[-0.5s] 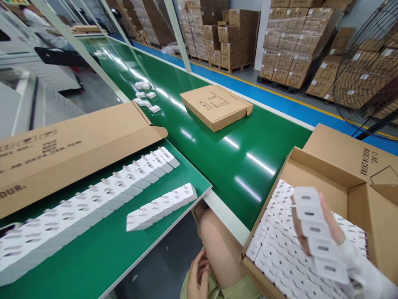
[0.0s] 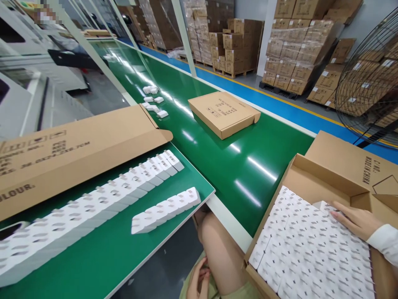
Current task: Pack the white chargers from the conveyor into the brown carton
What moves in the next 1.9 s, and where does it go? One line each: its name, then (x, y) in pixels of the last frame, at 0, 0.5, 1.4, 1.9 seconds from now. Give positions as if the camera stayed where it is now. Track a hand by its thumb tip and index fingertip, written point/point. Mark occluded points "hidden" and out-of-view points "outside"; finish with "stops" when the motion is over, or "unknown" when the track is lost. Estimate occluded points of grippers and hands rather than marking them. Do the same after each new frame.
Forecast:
row of white chargers: (171, 208) (171, 208) (227, 201) (331, 207)
left hand: (206, 271)/(206, 260) (113, 279)/(108, 262) (81, 294)/(78, 280) unknown
right hand: (332, 213)/(326, 204) (247, 207)/(243, 188) (217, 194)/(217, 185) (337, 177)/(317, 196)

